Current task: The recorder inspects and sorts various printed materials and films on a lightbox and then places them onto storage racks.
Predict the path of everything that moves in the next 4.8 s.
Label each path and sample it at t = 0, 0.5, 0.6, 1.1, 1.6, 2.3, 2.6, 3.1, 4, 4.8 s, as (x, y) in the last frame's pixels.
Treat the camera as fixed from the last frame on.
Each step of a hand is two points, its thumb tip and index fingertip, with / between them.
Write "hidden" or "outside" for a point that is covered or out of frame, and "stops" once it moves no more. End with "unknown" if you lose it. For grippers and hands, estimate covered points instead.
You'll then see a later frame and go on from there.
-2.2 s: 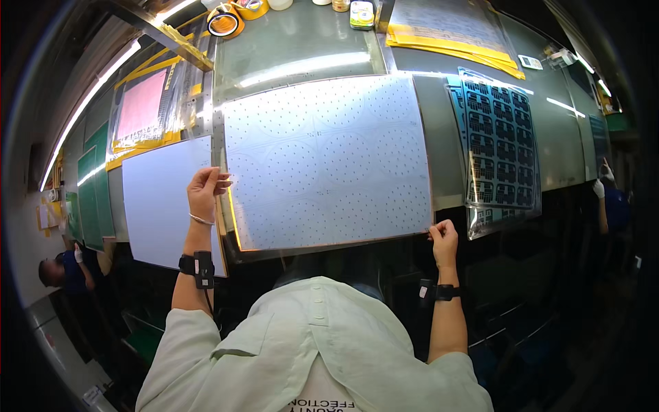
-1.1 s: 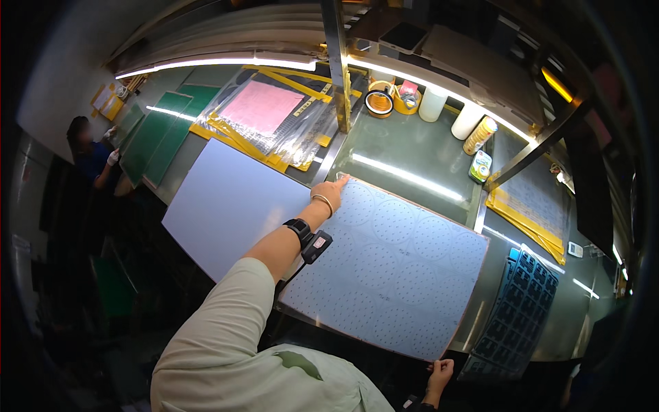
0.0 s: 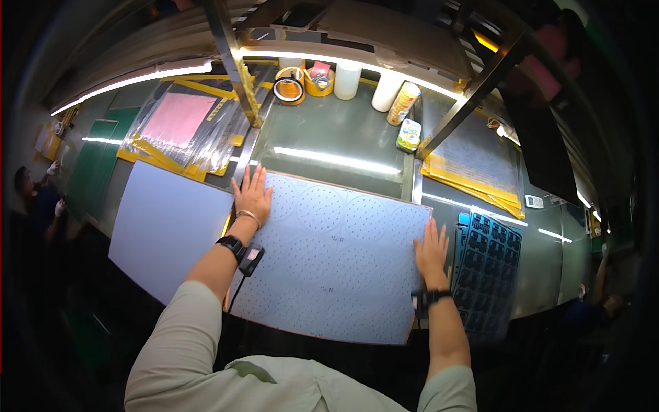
pale blue copper-edged board: (329, 260) (325, 257) (324, 257) (358, 194) (357, 225) (321, 251) stops
clear film with dot pattern: (329, 260) (323, 259) (322, 261) (356, 198) hidden hidden hidden hidden hidden hidden
pale blue copper-edged board: (165, 229) (165, 229) (165, 229) (165, 229) (185, 213) (150, 156) (155, 266) (159, 263) (163, 215) (140, 250)
clear film with circular circuit patterns: hidden hidden hidden hidden hidden hidden (137, 289) (147, 276) (57, 261) (88, 321)
left hand: (269, 189)/(262, 170) (232, 302)/(222, 305) (230, 297)/(236, 300) (119, 246)/(108, 240) (176, 275)/(182, 272) (152, 292)/(148, 275) (129, 315)/(134, 294) (150, 315)/(156, 291) (141, 264)/(152, 261) (151, 291)/(147, 285)
right hand: (417, 242)/(430, 225) (422, 330)/(420, 309) (423, 319)/(412, 304) (505, 233)/(500, 226) (466, 212)/(463, 215) (233, 256)/(242, 231) (193, 318)/(175, 324) (207, 342)/(207, 343) (246, 299)/(255, 303) (155, 351)/(147, 353)

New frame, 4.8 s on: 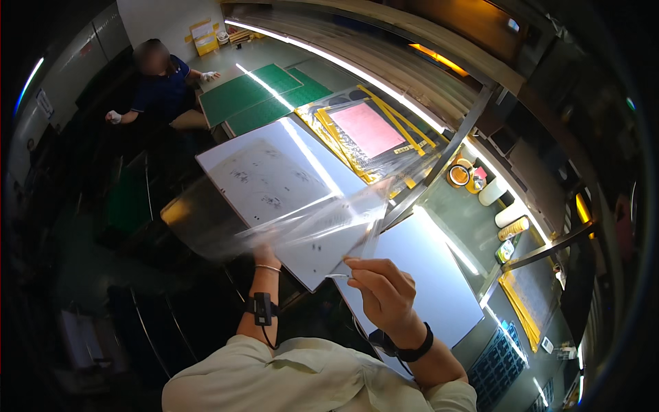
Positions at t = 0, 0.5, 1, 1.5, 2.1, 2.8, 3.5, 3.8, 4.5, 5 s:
clear film with circular circuit patterns: (283, 211) (342, 247) (395, 291) (407, 298) (421, 298) (419, 300) (413, 296) (423, 296) (420, 294) (418, 297)
left hand: (272, 230)/(269, 223) (257, 218)/(257, 224) (295, 255)/(284, 261) (316, 271)/(315, 277) (333, 282)/(331, 281) (329, 281)/(327, 280) (330, 283)/(327, 281) (336, 284)/(344, 267) (359, 271)/(368, 261) (412, 227)/(413, 210)
right hand: (352, 278)/(358, 275) (421, 319)/(435, 304) (388, 379)/(388, 378) (405, 385)/(404, 384) (421, 384)/(425, 386) (421, 382)/(423, 386) (423, 385)/(424, 389) (427, 386)/(435, 386) (479, 307)/(489, 302) (478, 311)/(489, 303)

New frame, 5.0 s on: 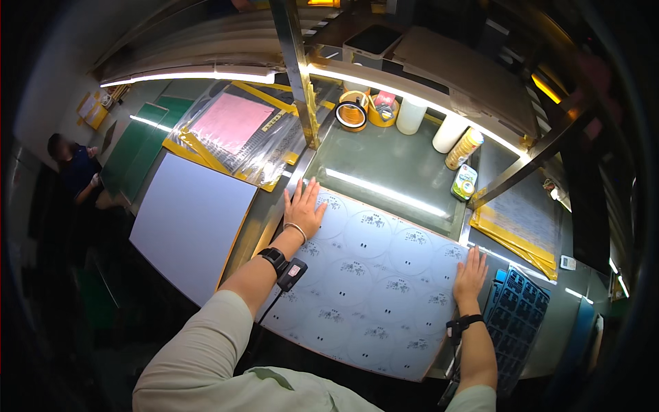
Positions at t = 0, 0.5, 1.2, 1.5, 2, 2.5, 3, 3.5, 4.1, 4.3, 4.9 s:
pale blue copper-edged board: (369, 283) (369, 283) (370, 279) (359, 288) (395, 239) outside hidden hidden hidden hidden hidden
pale blue copper-edged board: (193, 221) (193, 221) (193, 221) (193, 221) (193, 221) (199, 216) (171, 233) (126, 372) outside outside outside
clear film with circular circuit patterns: (369, 283) (367, 283) (367, 282) (356, 292) (382, 256) outside hidden hidden hidden hidden hidden
left hand: (324, 203)/(317, 183) (323, 203)/(316, 182) (284, 304)/(265, 273) (257, 312)/(263, 316) (190, 265)/(213, 256) (185, 267)/(198, 267) (164, 275)/(166, 272) (154, 396)/(152, 384) outside outside outside
right hand: (460, 264)/(472, 249) (462, 266)/(475, 249) (438, 374)/(427, 369) (435, 365)/(425, 361) (459, 404)/(460, 386) (380, 59)/(378, 41) (198, 138)/(215, 137) (245, 287)/(244, 275) (208, 359)/(212, 352) (207, 388)/(203, 381) (199, 402)/(205, 396)

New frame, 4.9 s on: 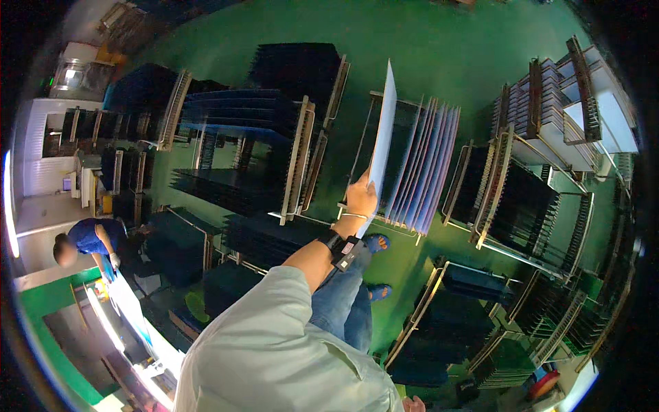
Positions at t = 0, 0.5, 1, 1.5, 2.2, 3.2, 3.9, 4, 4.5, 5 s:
pale blue copper-edged board: (383, 139) (389, 138) (392, 137) (402, 128) (398, 152) (398, 152) hidden hidden hidden hidden
pale blue copper-edged board: (376, 142) (376, 142) (376, 142) (376, 142) (376, 141) (374, 142) (387, 191) (385, 199) (552, 339) outside
left hand: (372, 183)/(371, 165) (375, 184)/(377, 163) (378, 185)/(380, 164) (384, 177)/(389, 159) (368, 154)/(354, 157) (372, 144)/(366, 147) (392, 306)/(294, 334) (387, 322)/(297, 340) (583, 263)/(563, 266) outside

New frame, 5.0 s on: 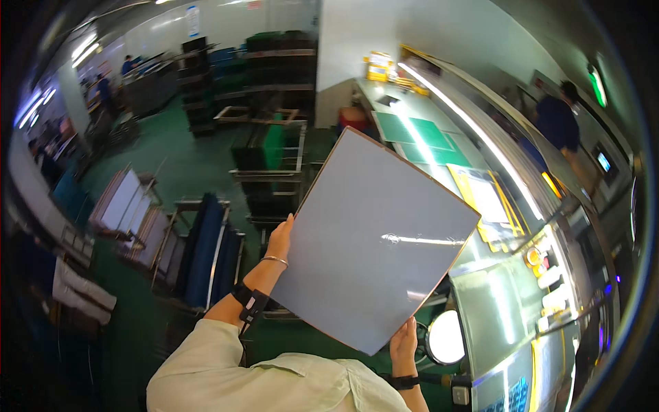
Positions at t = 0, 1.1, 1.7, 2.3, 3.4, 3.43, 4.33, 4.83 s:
pale blue copper-edged board: (373, 239) (492, 296) (476, 310) stops
pale blue copper-edged board: hidden hidden hidden (528, 152) (492, 196) (489, 200) (437, 203) (443, 199)
clear film with circular circuit patterns: hidden hidden hidden hidden (489, 206) (486, 209) (433, 209) (442, 201)
left hand: (289, 213)/(300, 222) (435, 322)/(435, 329) (442, 340)/(435, 352) (452, 339)/(441, 349) (457, 206)/(462, 211) (456, 213)/(459, 216) (408, 219)/(409, 221) (403, 200)/(416, 206)
right hand: (415, 318)/(407, 313) (543, 315)/(541, 317) (507, 330)/(511, 323) (540, 232)/(540, 224) (511, 261)/(513, 246) (505, 263)/(508, 249) (421, 265)/(423, 258) (433, 242)/(434, 243)

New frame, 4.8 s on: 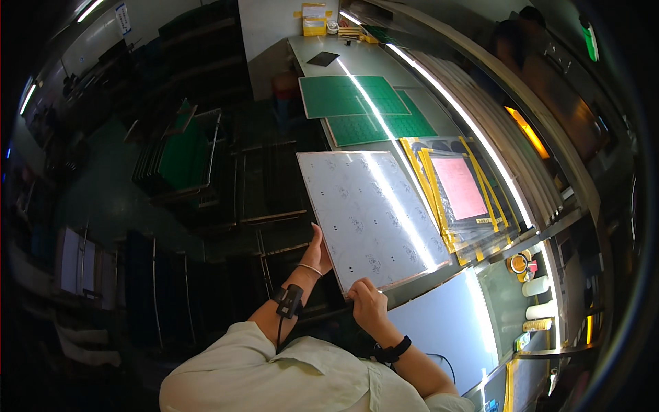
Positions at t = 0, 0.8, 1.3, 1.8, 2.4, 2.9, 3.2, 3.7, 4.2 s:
clear film with circular circuit patterns: (373, 221) (445, 179) (431, 317) (440, 346) (444, 353) (432, 351) stops
left hand: (314, 225)/(339, 226) (333, 249)/(332, 247) (390, 247)/(386, 258) (441, 273)/(439, 274) (460, 272)/(457, 274) (446, 283)/(438, 281) (448, 279)/(453, 265) (446, 276)/(457, 269) (444, 276)/(458, 270)
right hand: (354, 292)/(354, 294) (516, 270)/(513, 274) (424, 405)/(428, 401) outside outside outside stops

